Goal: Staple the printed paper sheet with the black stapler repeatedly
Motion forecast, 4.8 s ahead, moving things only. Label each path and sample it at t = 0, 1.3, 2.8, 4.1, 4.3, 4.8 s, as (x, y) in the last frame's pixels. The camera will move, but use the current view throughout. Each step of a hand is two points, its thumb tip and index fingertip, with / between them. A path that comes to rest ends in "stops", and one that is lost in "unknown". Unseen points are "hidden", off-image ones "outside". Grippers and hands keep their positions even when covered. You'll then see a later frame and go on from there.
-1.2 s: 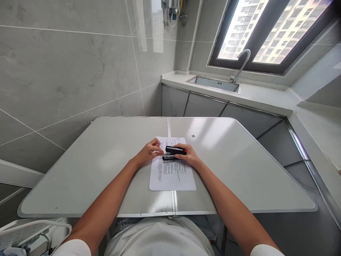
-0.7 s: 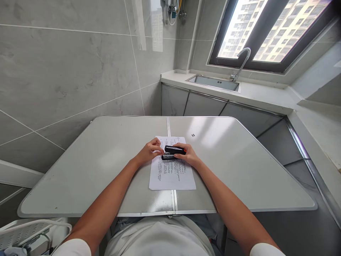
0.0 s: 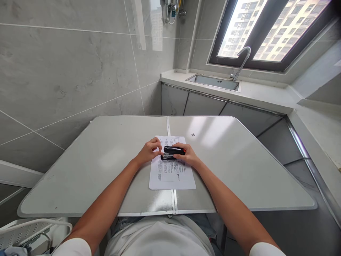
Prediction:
black stapler: (173, 152) (192, 140) (193, 147) (192, 145) (189, 145) (186, 145)
printed paper sheet: (172, 164) (170, 161) (168, 161) (168, 172) (165, 180) (167, 179)
left hand: (165, 152)/(159, 152) (184, 169)/(179, 150) (179, 165)/(178, 150) (182, 173)/(185, 159) (182, 170)/(184, 157) (184, 165)/(184, 150)
right hand: (173, 156)/(171, 149) (190, 141)/(192, 136) (192, 149)/(190, 145) (189, 145)/(186, 141) (188, 145)/(183, 140) (185, 146)/(179, 141)

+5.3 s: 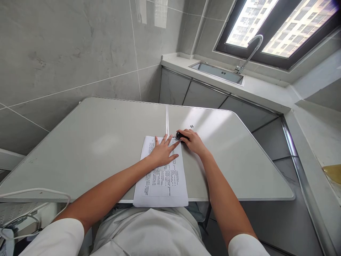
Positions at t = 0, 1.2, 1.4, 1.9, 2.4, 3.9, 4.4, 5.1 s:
black stapler: (183, 137) (182, 137) (181, 138) (185, 133) (186, 134) (185, 133) (161, 156) (196, 156)
printed paper sheet: hidden (161, 169) (160, 169) (160, 169) (160, 168) (159, 167) (161, 166) (197, 164)
right hand: (182, 137)/(176, 132) (182, 138)/(176, 138) (181, 139)/(176, 137) (189, 135)/(186, 129) (189, 136)/(187, 129) (187, 137)/(188, 134) (164, 162)/(164, 158) (198, 162)/(199, 157)

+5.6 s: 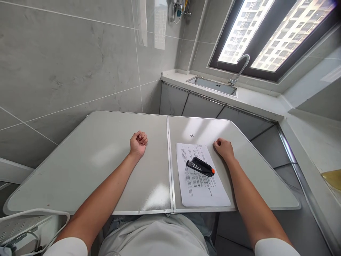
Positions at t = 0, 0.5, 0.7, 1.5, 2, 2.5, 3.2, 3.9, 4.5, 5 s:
black stapler: (201, 167) (201, 167) (201, 167) (201, 167) (201, 167) (201, 167) (201, 167) (201, 167) (185, 165) (164, 158)
printed paper sheet: (200, 174) (200, 174) (200, 174) (200, 174) (200, 174) (200, 174) (200, 174) (200, 175) (185, 172) (162, 166)
left hand: (142, 132)/(138, 138) (142, 132)/(139, 138) (143, 132)/(139, 138) (147, 133)/(144, 139) (149, 133)/(146, 139) (154, 135)/(153, 139) (177, 157)/(178, 157) (179, 160)/(181, 162) (167, 156)/(165, 162) (145, 157)/(144, 155)
right hand: (215, 142)/(217, 145) (214, 143)/(215, 146) (214, 143)/(215, 146) (214, 143)/(216, 146) (214, 143)/(216, 146) (214, 143)/(215, 146) (214, 143)/(215, 146) (207, 140)/(206, 141) (192, 135)/(190, 136) (188, 134)/(187, 135)

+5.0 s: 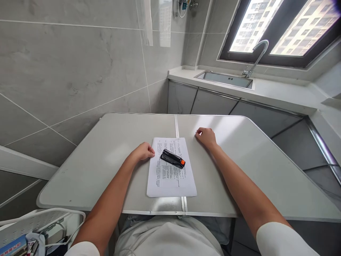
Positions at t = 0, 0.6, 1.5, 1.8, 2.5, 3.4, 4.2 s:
black stapler: (173, 159) (151, 155) stops
printed paper sheet: (171, 166) (147, 162) stops
small staple strip pieces: (197, 133) (158, 126) (152, 129) stops
left hand: (154, 158)/(153, 155) (133, 149)/(133, 149) (135, 142)/(135, 141) (133, 140)/(132, 136) (137, 142)/(136, 136) (139, 142)/(139, 137) (138, 141)/(139, 140)
right hand: (197, 133)/(196, 135) (160, 130)/(157, 128) (165, 136)/(166, 135) (162, 143)/(164, 139) (166, 153)/(165, 153) (163, 155)/(163, 146) (164, 155)/(162, 155)

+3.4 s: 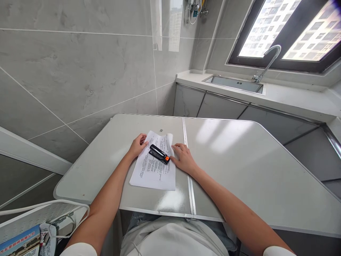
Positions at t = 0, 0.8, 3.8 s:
right hand: (172, 156)/(172, 148) (174, 156)/(171, 157) (179, 156)/(176, 158)

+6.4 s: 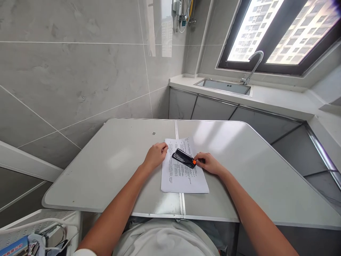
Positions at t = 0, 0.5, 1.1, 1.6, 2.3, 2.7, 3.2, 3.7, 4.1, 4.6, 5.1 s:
black stapler: (184, 159) (183, 156) (181, 153) (181, 153) (178, 156) (176, 155) (181, 153) (177, 155) (177, 155) (183, 149) (178, 158)
left hand: (167, 149)/(169, 153) (174, 160)/(176, 153) (175, 158)/(175, 154) (174, 158)/(175, 155) (170, 162)/(169, 156) (170, 162)/(169, 156) (169, 156)/(167, 149) (164, 149)/(167, 149) (163, 149)/(166, 149) (160, 147)/(161, 147) (157, 145)/(158, 143)
right hand: (197, 162)/(194, 163) (183, 161)/(182, 154) (182, 154)/(180, 147) (194, 149)/(194, 157) (191, 153)/(201, 157) (183, 154)/(182, 152) (182, 156)/(181, 151) (181, 161)/(174, 160) (180, 162)/(173, 161) (184, 153)/(185, 147) (178, 162)/(179, 157)

